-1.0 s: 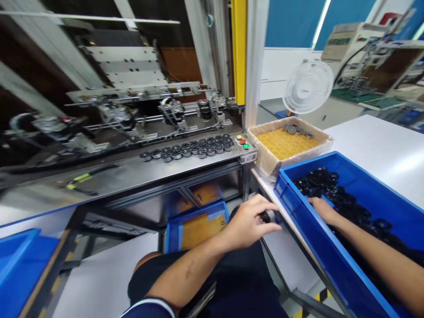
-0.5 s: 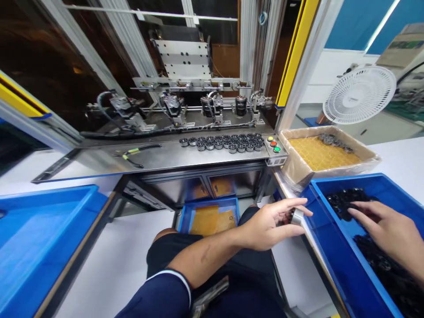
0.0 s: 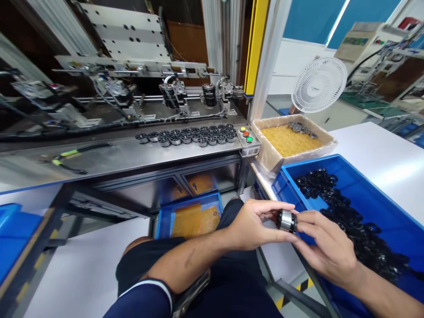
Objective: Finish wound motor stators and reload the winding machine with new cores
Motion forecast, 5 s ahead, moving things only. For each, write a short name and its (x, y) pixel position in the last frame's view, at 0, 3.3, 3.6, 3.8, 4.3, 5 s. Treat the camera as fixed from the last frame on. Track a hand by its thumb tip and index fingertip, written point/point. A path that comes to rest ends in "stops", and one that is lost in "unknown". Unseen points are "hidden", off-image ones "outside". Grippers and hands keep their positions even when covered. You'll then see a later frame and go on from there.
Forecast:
cutting pliers with black and green handles: (68, 158) (68, 158) (68, 158) (68, 153) outside (8, 89)
left hand: (297, 248)/(297, 210) (56, 184)/(56, 185) (26, 180)/(39, 174) (4, 162)/(22, 159) (71, 155)/(73, 161) (70, 155)/(73, 162)
right hand: (294, 231)/(294, 229) (57, 178)/(48, 149) (78, 171)/(78, 154) (73, 155)/(72, 149) outside outside

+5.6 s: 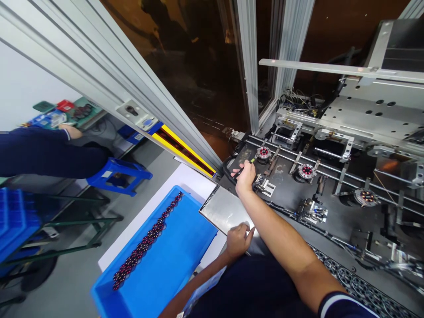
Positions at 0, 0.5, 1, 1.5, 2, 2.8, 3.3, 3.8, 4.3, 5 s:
cutting pliers with black and green handles: (248, 165) (273, 202) (289, 190) (292, 188) (355, 232) (367, 227) outside outside outside (264, 237)
right hand: (245, 157)/(243, 158) (271, 205)/(269, 193) (293, 185)/(288, 184) (294, 182)/(287, 182) (358, 240)/(346, 226) (371, 233)/(360, 227) outside outside outside (265, 252)/(267, 235)

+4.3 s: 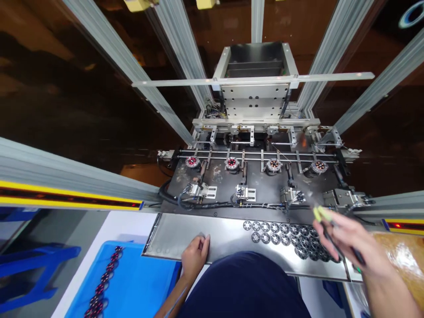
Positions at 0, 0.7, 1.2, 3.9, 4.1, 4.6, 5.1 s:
cutting pliers with black and green handles: (323, 220) (218, 235) (222, 232) stops
copper wound stator: (274, 165) (274, 165) (274, 165) (274, 165) (274, 165) (274, 165) (283, 162)
left hand: (208, 237)/(204, 246) (223, 241)/(221, 239) (163, 209)/(165, 201) (237, 180)/(240, 167) (264, 170)/(272, 160) (269, 170)/(274, 165) (281, 168)/(281, 167)
right hand: (326, 224)/(311, 206) (222, 248)/(221, 232) (238, 186)/(236, 178) unknown

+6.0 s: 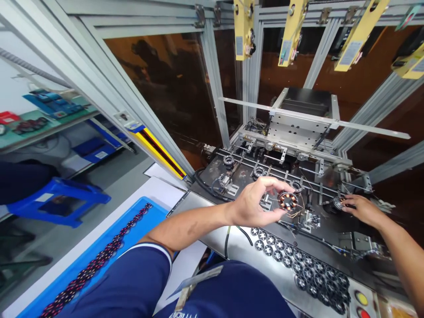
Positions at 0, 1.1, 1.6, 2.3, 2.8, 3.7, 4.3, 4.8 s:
copper wound stator: (288, 201) (198, 220) stops
copper wound stator: (340, 203) (207, 223) stops
unwound black and silver stator core: hidden hidden (258, 250) (222, 228) (215, 220) (228, 158) (230, 160) (227, 158)
left hand: (285, 211)/(286, 191) (199, 225)/(198, 215) (204, 231)/(202, 217) (211, 227)/(225, 212) (208, 228)/(216, 215) (202, 214)/(196, 201) stops
right hand: (341, 206)/(341, 202) (207, 232)/(209, 225) (257, 254)/(256, 248) (218, 237)/(207, 220) (220, 226)/(210, 220) (224, 158)/(225, 157) (226, 161)/(226, 159) (232, 165)/(227, 161)

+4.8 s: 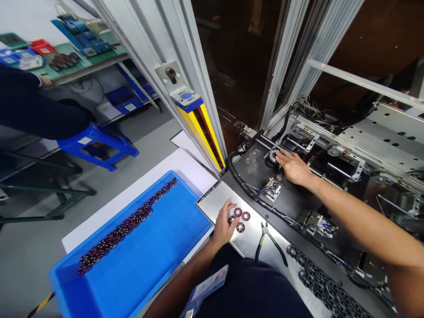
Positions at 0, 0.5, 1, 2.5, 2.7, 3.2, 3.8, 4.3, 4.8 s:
unwound black and silver stator core: hidden hidden (301, 287) (310, 287) (323, 189) (312, 184) stops
unwound black and silver stator core: hidden (293, 253) (293, 253) (293, 253) (293, 253) (293, 253) (291, 256) (301, 273) outside
left hand: (237, 217)/(231, 201) (237, 239)/(226, 216) (279, 288)/(279, 264) (305, 312)/(307, 273) (290, 265)/(290, 250) (289, 269)/(289, 254) (291, 263)/(292, 258) (307, 293)/(291, 260) outside/(325, 311)
right hand: (282, 168)/(275, 160) (312, 286)/(306, 272) (299, 296)/(296, 288) (333, 302)/(320, 308) (329, 199)/(321, 201) (311, 187)/(310, 184) (316, 188)/(312, 182) (326, 224)/(318, 200) outside

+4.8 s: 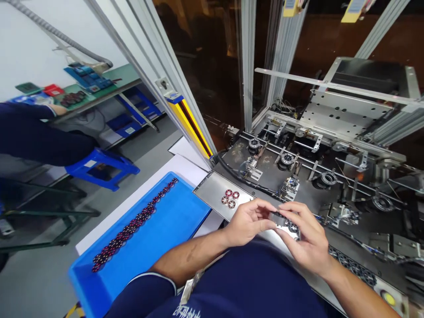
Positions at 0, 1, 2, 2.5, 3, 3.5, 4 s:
unwound black and silver stator core: (284, 223) (328, 178) stops
unwound black and silver stator core: hidden (302, 242) (293, 244) (294, 229) (302, 249) (310, 245) (392, 200)
left hand: (277, 228)/(275, 212) (283, 237)/(287, 232) (288, 258)/(290, 248) (298, 240)/(295, 228) (303, 262)/(292, 235) (303, 264)/(308, 248) (263, 214)/(263, 195)
right hand: (282, 229)/(279, 213) (332, 177)/(330, 182) (340, 185)/(327, 176) (341, 191)/(329, 173) (302, 253)/(304, 241) (315, 258)/(296, 254) (386, 203)/(374, 204)

